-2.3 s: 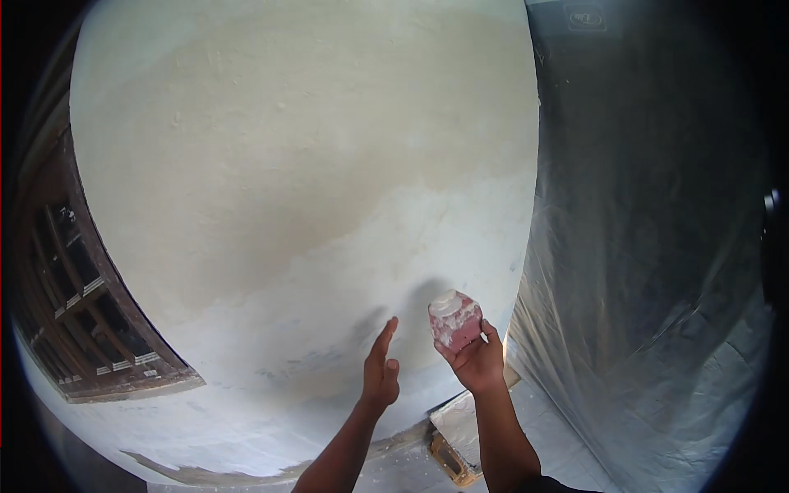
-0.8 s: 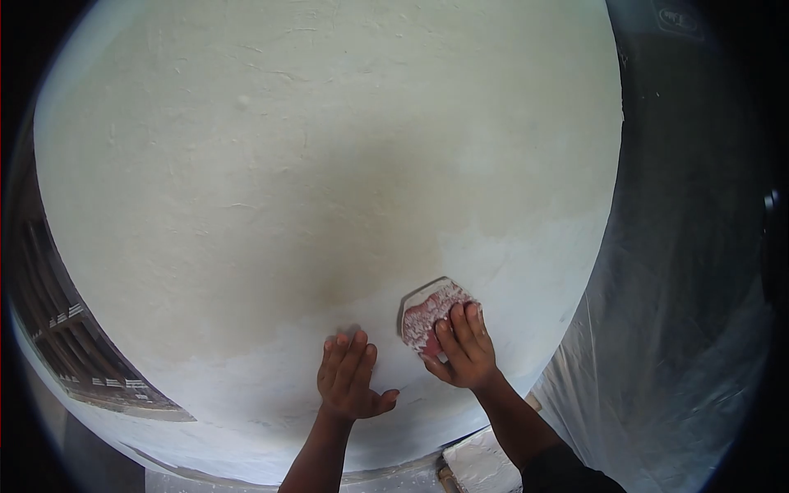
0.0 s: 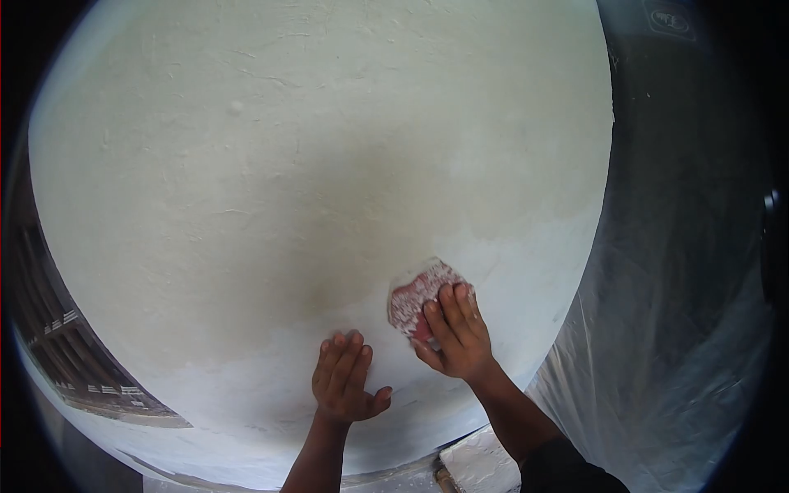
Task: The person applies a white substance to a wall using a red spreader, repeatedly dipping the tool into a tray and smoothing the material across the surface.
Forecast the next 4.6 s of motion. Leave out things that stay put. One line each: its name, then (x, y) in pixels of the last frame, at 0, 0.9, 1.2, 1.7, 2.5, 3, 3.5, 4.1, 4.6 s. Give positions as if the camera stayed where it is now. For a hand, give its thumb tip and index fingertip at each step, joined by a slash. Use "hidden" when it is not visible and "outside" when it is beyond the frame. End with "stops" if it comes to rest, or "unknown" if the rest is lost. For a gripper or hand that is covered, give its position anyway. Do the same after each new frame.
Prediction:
red plastic spreader: (428, 299) (432, 302) (442, 320) (437, 311) (422, 297) (429, 299) (414, 275) (431, 290) (459, 315)
right hand: (416, 339)/(427, 301) (414, 341)/(422, 309) (427, 353)/(434, 323) (420, 350)/(427, 317) (410, 337)/(413, 303) (416, 338)/(420, 308) (406, 321)/(409, 288) (417, 332)/(421, 302) (458, 353)/(458, 326)

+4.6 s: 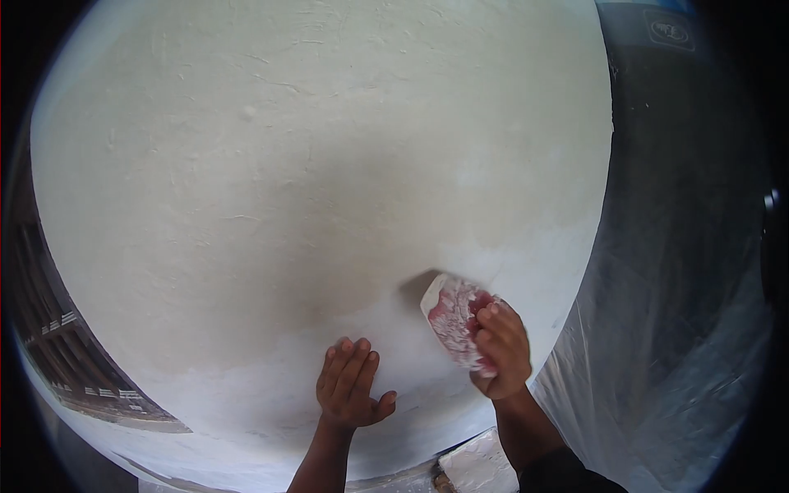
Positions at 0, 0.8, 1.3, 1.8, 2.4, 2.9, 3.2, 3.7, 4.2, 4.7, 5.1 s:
red plastic spreader: (465, 322) (461, 267) (468, 265) (440, 309) (475, 264) (512, 280) (471, 267) (502, 266) (464, 279) (451, 279) (440, 265)
right hand: (464, 358)/(464, 332) (487, 272)/(492, 253) (459, 303)/(464, 277) (441, 346)/(447, 315) (490, 275)/(499, 258) (519, 287)/(524, 274) (488, 278)/(496, 263) (507, 277)/(514, 264) (488, 288)/(497, 272) (474, 290)/(485, 271) (462, 278)/(473, 258)

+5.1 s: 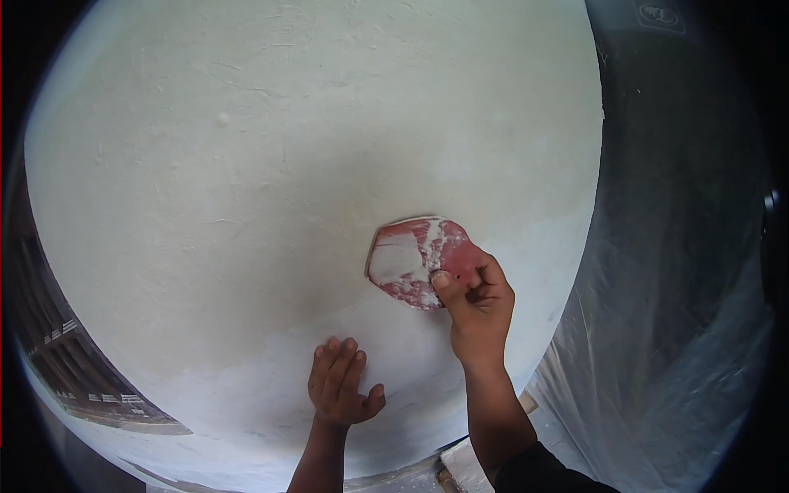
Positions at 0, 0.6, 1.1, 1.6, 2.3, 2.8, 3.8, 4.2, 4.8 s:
red plastic spreader: (425, 263) (496, 270) (500, 272) (502, 370) (454, 488) (494, 477) (471, 478) (470, 478) (484, 480)
right hand: (448, 276)/(460, 254) (500, 277)/(507, 265) (510, 283)/(516, 273) (510, 379)/(514, 370) (478, 491)/(469, 479) (502, 478)/(503, 475) (478, 475)/(478, 472) (479, 476)/(477, 472) (491, 480)/(489, 476)

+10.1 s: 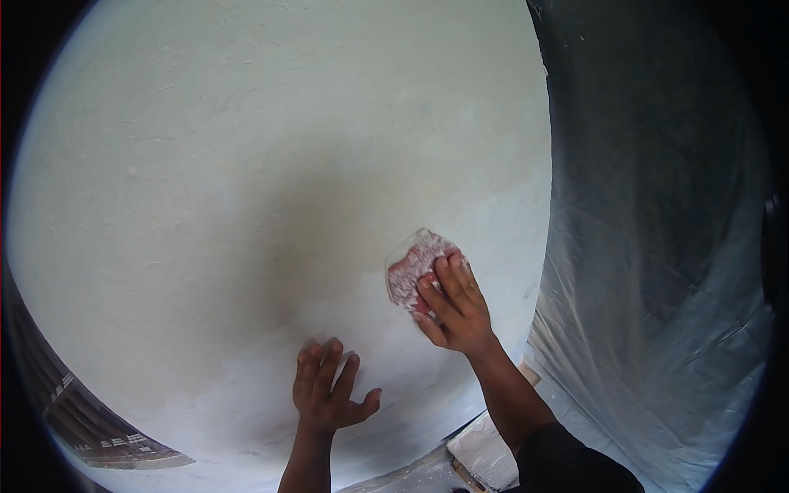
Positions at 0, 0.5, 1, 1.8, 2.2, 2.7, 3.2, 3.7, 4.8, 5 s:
red plastic spreader: (424, 272) (439, 287) (456, 302) (460, 257) (513, 248) (447, 242) (456, 284) (467, 245) (451, 255) (501, 251)
right hand: (420, 311)/(422, 282) (428, 322)/(429, 294) (451, 336)/(455, 310) (487, 256)/(482, 244) (510, 278)/(515, 260) (445, 285)/(445, 250) (483, 301)/(493, 278) (493, 256)/(496, 238) (486, 259)/(489, 242) (515, 256)/(517, 243)

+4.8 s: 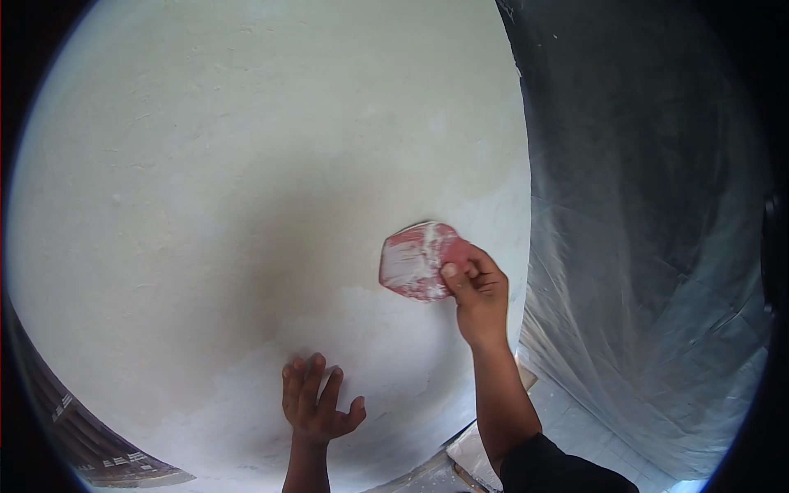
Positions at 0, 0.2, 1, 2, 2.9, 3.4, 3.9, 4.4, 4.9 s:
red plastic spreader: (425, 261) (478, 254) (446, 254) (490, 283) (485, 457) (506, 459) (519, 433) (497, 455) (488, 465)
left hand: (356, 396)/(336, 372) (357, 397)/(336, 372) (356, 396)/(335, 374) (353, 394)/(336, 372) (400, 492)/(410, 481) (448, 482)/(459, 487) (456, 477)/(472, 482) unknown
right hand: (461, 263)/(464, 246) (493, 258)/(495, 245) (461, 261)/(466, 244) (504, 295)/(508, 284) (496, 463)/(494, 454) (512, 454)/(514, 452) (524, 427)/(526, 426) (503, 458)/(498, 454) (496, 466)/(490, 463)

